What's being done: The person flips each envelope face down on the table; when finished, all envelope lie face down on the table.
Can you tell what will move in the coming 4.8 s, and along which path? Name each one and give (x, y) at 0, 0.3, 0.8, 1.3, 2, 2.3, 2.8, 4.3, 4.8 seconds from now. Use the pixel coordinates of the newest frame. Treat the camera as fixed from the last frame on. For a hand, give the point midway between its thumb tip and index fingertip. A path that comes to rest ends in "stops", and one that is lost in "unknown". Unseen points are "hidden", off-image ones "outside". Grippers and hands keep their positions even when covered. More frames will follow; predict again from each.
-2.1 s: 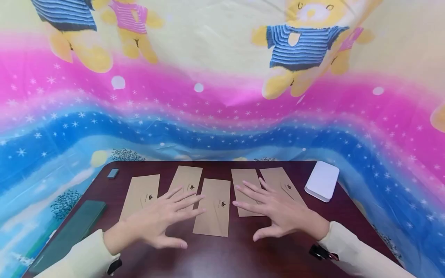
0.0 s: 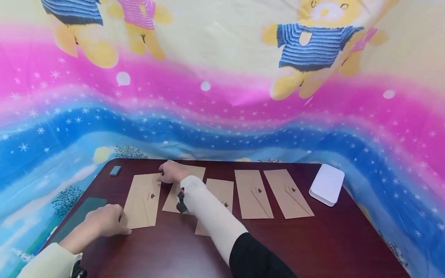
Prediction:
brown paper envelope: (142, 200) (142, 200) (142, 201) (142, 201) (142, 200) (143, 200) (145, 201) (151, 194) (153, 194)
left hand: (126, 231) (127, 231) (124, 232) (124, 229) (121, 226) (120, 226) (124, 231) (143, 224) (146, 231)
right hand: (160, 176) (160, 181) (160, 182) (160, 181) (159, 174) (163, 176) (161, 176) (161, 165) (160, 162)

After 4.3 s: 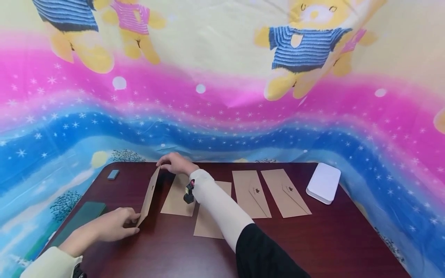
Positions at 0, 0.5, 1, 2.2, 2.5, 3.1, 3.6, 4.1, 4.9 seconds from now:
left hand: (142, 226) (145, 233) (143, 224) (147, 209) (145, 209) (144, 210) (144, 210) (139, 206) (132, 204)
right hand: (159, 167) (158, 165) (157, 164) (157, 165) (158, 171) (160, 179) (159, 179) (159, 175) (163, 167)

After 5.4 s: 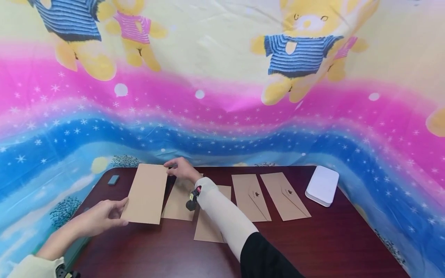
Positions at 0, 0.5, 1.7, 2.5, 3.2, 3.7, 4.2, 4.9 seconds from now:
left hand: (131, 215) (132, 220) (125, 223) unknown
right hand: (166, 170) (167, 171) (164, 185) (174, 178) (200, 177) (200, 182) (203, 178) (199, 178)

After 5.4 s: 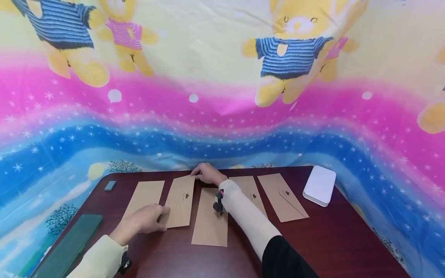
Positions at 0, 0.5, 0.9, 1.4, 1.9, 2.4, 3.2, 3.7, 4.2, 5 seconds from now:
left hand: (168, 225) (173, 220) (177, 218) (179, 220) (183, 218) (183, 215) (180, 207) stops
right hand: (194, 177) (193, 174) (190, 170) (183, 168) (180, 168) (179, 168) (178, 169) (181, 170) (182, 176) (183, 181)

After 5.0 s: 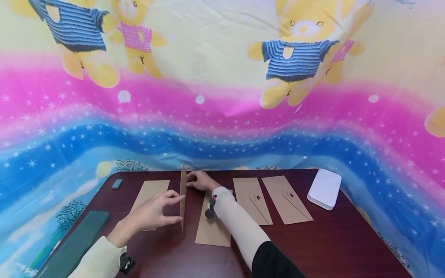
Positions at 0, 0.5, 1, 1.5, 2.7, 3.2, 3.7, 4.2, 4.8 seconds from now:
left hand: (185, 209) (180, 205) (175, 208) (175, 212) (174, 218) (173, 220) (173, 222) (170, 225) (183, 223)
right hand: (188, 181) (190, 177) (196, 175) (198, 173) (197, 177) (197, 182) (196, 185) (195, 187) (211, 179)

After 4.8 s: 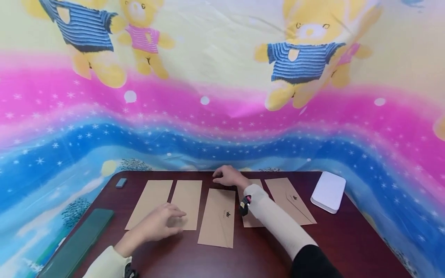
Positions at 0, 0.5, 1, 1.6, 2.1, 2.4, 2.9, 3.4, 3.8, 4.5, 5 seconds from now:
brown paper envelope: (218, 217) (218, 217) (219, 218) (219, 217) (219, 216) (219, 216) (220, 212) (221, 209) stops
left hand: (186, 223) (209, 235) (208, 236) (206, 240) (206, 239) (208, 237) (214, 233) (217, 233) (220, 233) (220, 219) (229, 221)
right hand: (215, 180) (233, 195) (234, 201) (233, 193) (234, 191) (232, 192) (231, 186) (225, 179) (220, 177) stops

